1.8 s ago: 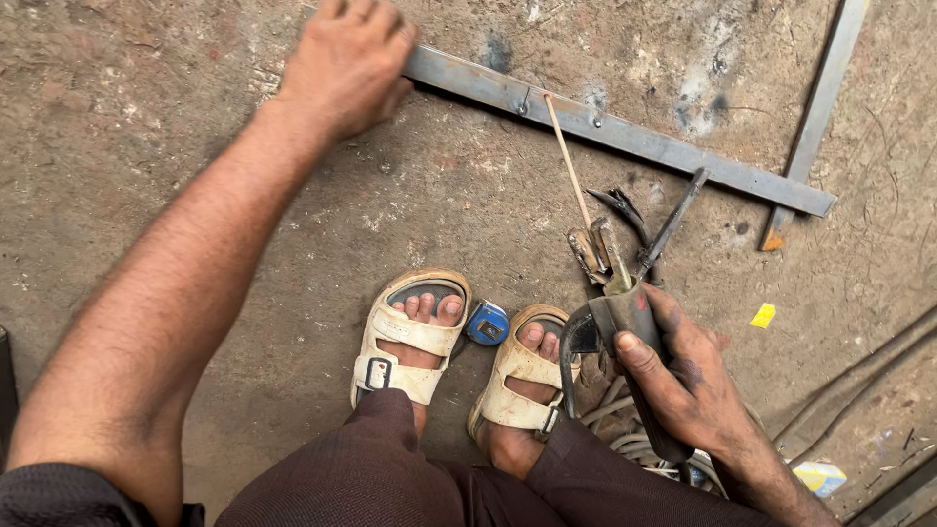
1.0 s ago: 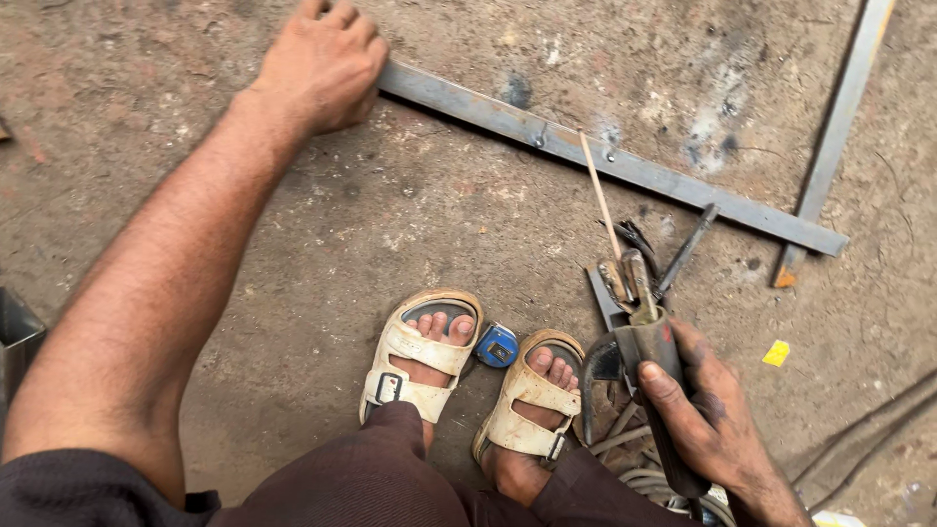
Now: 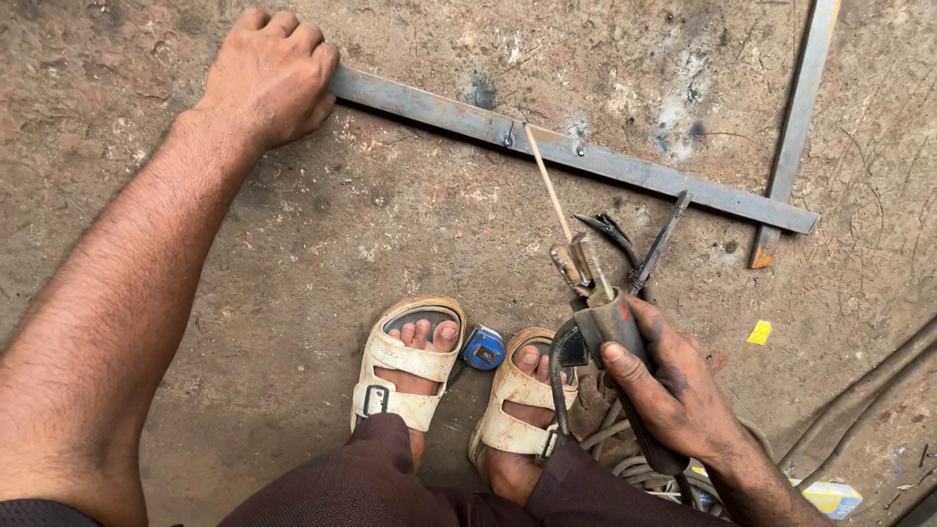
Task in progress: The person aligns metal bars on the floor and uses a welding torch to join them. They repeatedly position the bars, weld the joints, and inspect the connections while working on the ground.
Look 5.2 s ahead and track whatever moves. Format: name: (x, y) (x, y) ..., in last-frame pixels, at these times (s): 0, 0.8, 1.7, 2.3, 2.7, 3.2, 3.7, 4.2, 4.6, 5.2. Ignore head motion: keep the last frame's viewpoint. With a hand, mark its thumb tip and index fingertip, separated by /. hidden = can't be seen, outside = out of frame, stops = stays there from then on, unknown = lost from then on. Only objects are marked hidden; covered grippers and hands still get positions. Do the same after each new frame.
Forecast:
welding electrode holder: (618, 344) (615, 342) (824, 364) (690, 409) (756, 352) (802, 369) (776, 385) stops
long gray steel flat bar: (663, 179) (663, 179) (663, 179) (663, 179) (663, 179) (674, 180) (683, 182) (708, 200) (756, 247) (746, 289)
short gray steel flat bar: (384, 94) (377, 92) (387, 91) (370, 86) (375, 86) (370, 89) (378, 132) (399, 133) (435, 157) (431, 170)
left hand: (323, 92)/(309, 54) (318, 93)/(310, 50) (336, 94)/(329, 50) (315, 85)/(305, 34) (316, 92)/(310, 39) (283, 78)/(299, 52) (268, 76)/(280, 79) (261, 45)/(267, 57) (336, 106)/(309, 84) (368, 162)/(314, 122)
right hand: (611, 350)/(618, 300) (608, 348)/(615, 301) (787, 350)/(854, 341) (689, 408)/(680, 361) (712, 344)/(753, 320) (805, 339)/(846, 348) (671, 211)/(733, 140) (713, 198)/(721, 199) (764, 243)/(768, 240) (726, 289)/(731, 275)

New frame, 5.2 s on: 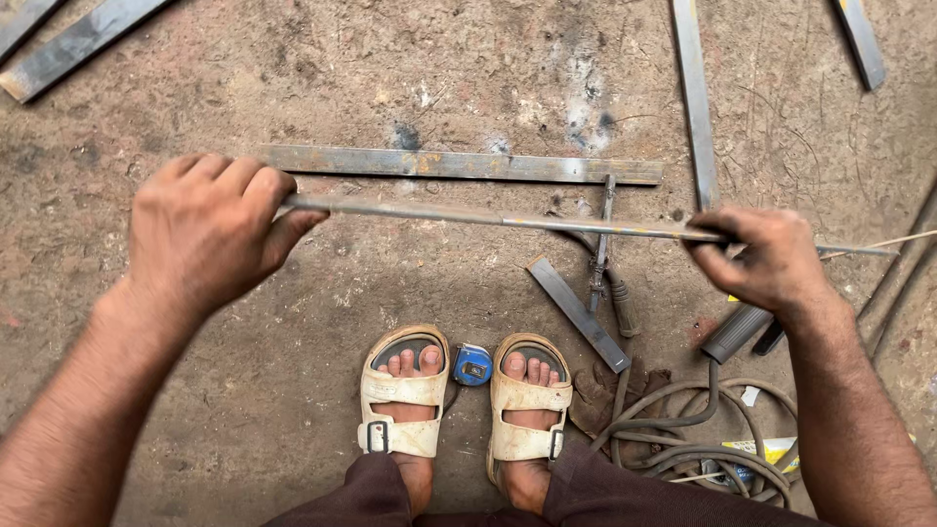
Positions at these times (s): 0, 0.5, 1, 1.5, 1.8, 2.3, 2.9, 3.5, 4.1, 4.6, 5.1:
long gray steel flat bar: (695, 234) (677, 238) (680, 241) (704, 213) (712, 194) (578, 172) (590, 171) (590, 171) (577, 174) (584, 174) (607, 168)
short gray steel flat bar: (359, 206) (355, 210) (369, 217) (339, 190) (330, 164) (323, 169) (302, 176) (342, 162) stops
metal rod with flat crosspiece: (603, 246) (603, 246) (603, 246) (603, 246) (603, 246) (603, 246) (632, 254) (625, 248) (631, 245) (631, 270) (631, 270)
left hand: (311, 215)/(259, 195) (316, 225)/(265, 189) (345, 249)/(266, 222) (325, 224)/(260, 210) (316, 192)/(280, 149) (288, 194)/(271, 160) (265, 208)/(244, 176) (443, 193)/(452, 159) (554, 180)/(568, 151) (536, 189)/(554, 153) (552, 176)/(557, 143)
right hand: (689, 240)/(691, 226) (677, 242)/(708, 232) (694, 242)/(709, 240) (672, 227)/(709, 207) (670, 221)/(696, 180) (577, 195)/(584, 156) (618, 249)/(642, 226) (663, 178)/(677, 173) (620, 230)/(653, 201) (667, 201)/(682, 160) (687, 187)/(699, 152)

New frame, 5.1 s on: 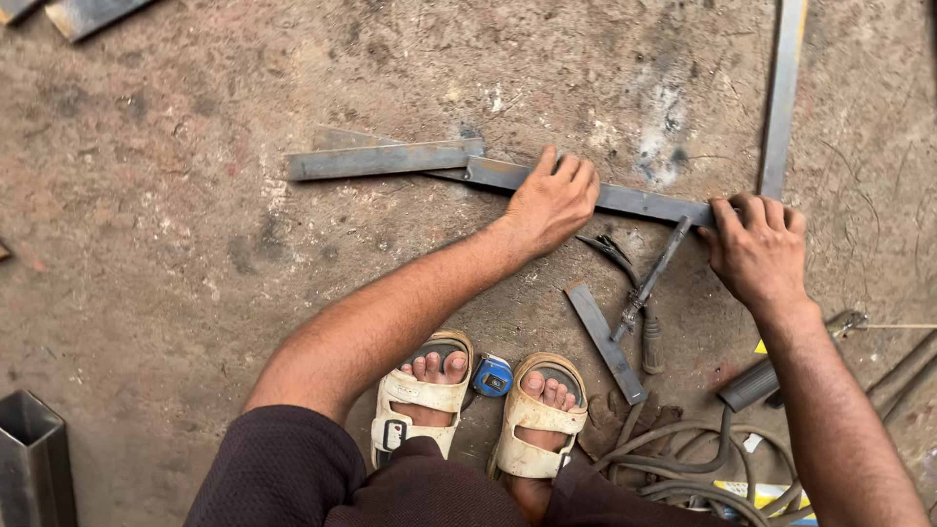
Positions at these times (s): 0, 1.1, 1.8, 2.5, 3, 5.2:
long gray steel flat bar: (630, 202) (608, 211) (609, 209) (627, 223) (625, 198) (625, 198)
short gray steel flat bar: (385, 158) (372, 165) (365, 162) (378, 176) (364, 176) (379, 136)
metal rod with flat crosspiece: (653, 275) (653, 275) (653, 275) (653, 275) (661, 296) (655, 252)
left hand: (576, 201)/(586, 170) (302, 178)/(310, 141) (302, 164)/(312, 124) (378, 214)/(365, 159) (380, 228)/(371, 171) (299, 219)/(277, 177)
right hand: (703, 231)/(719, 201) (602, 224)/(614, 195) (608, 226)/(610, 195) (632, 249)/(666, 209) (637, 276)/(673, 240) unknown

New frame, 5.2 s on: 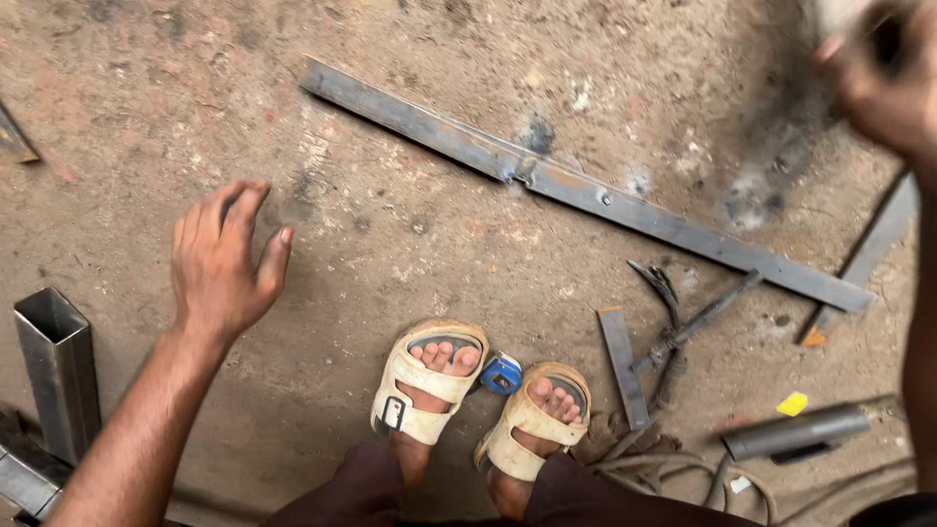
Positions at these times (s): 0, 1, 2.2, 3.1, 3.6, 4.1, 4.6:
rusty steel flat bar: hidden (592, 297) (341, 237) (351, 186) (348, 184) (346, 178) (348, 188)
left hand: (288, 235)/(265, 186) (455, 327)/(458, 288) (401, 271)/(374, 226) (399, 228)/(392, 180) (398, 227)/(392, 180) (396, 222)/(391, 177) (398, 230)/(387, 194)

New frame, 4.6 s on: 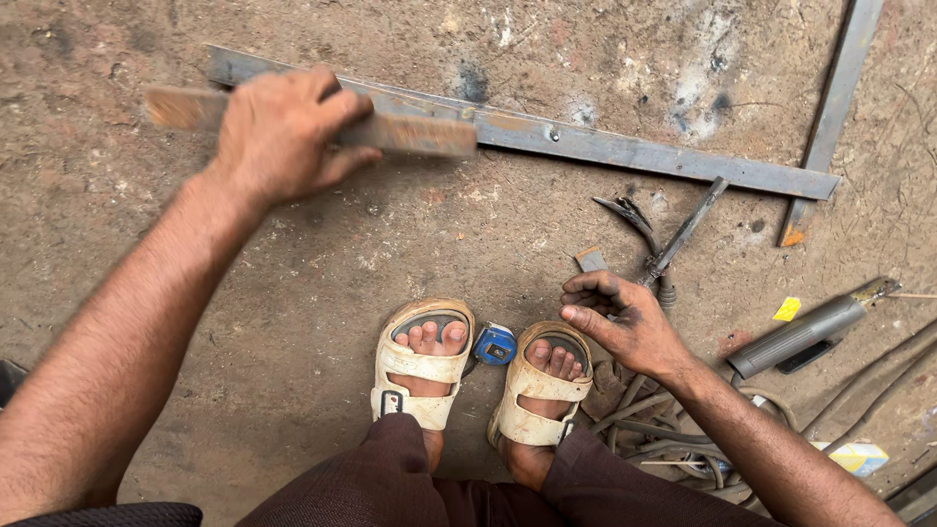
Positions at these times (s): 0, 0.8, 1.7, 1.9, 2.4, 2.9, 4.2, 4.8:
short gray steel flat bar: (344, 92) (325, 76) (307, 23) stops
rusty steel flat bar: (310, 123) (351, 211) (325, 156) (320, 95) (329, 78) (321, 81) (339, 79) (352, 85)
left hand: (372, 159)/(353, 118) (282, 74)/(290, 23) (300, 162)/(316, 125) (274, 109)/(298, 62) (297, 99)/(310, 38) (318, 102)/(337, 57) (485, 168)/(511, 131) (399, 131)/(415, 68)
right hand: (568, 315)/(568, 290) (603, 324)/(605, 296) (631, 313)/(631, 288) (632, 313)/(633, 287) (644, 291)/(648, 263) (622, 190)/(652, 129) (614, 169)/(636, 106) (618, 162)/(630, 119)

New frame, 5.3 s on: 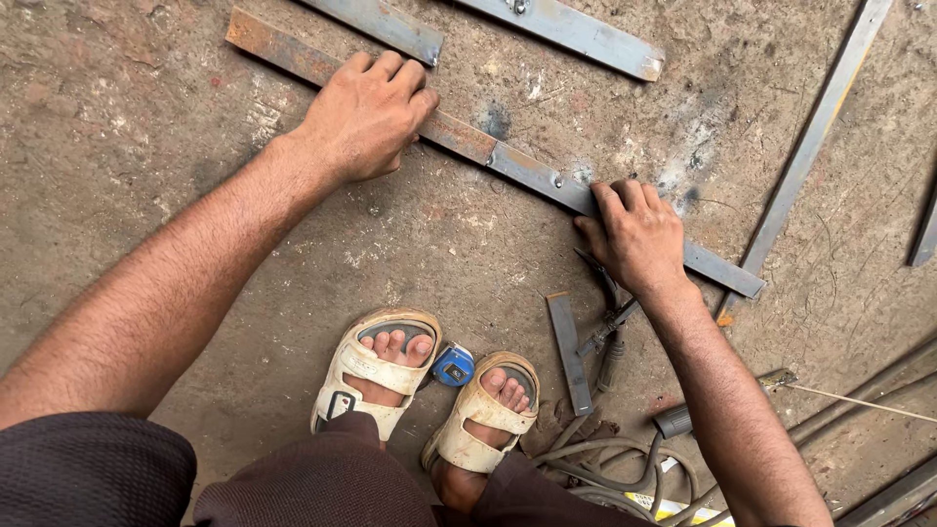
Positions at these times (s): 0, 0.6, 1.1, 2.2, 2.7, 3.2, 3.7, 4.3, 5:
welding electrode holder: (682, 417) (682, 417) (682, 417) (682, 417) (727, 405) (825, 484) (597, 469) (579, 451) (554, 442)
rusty steel flat bar: (362, 89) (362, 90) (363, 89) (368, 70) (365, 68) (367, 68) (360, 74) stops
left hand: (398, 139)/(420, 93) (406, 138)/(420, 100) (396, 146)/(426, 92) (395, 132)/(431, 71) (389, 110)/(427, 60) (409, 109)/(427, 68) (399, 111)/(418, 72) (398, 117)/(422, 80) (403, 118)/(422, 85)
right hand: (579, 222)/(600, 188) (580, 224)/(600, 194) (581, 223)/(600, 193) (710, 293)/(730, 298) (714, 380)/(753, 402) (787, 416)/(816, 396) (610, 413)/(612, 352) (594, 397)/(595, 342) (575, 378)/(574, 324)

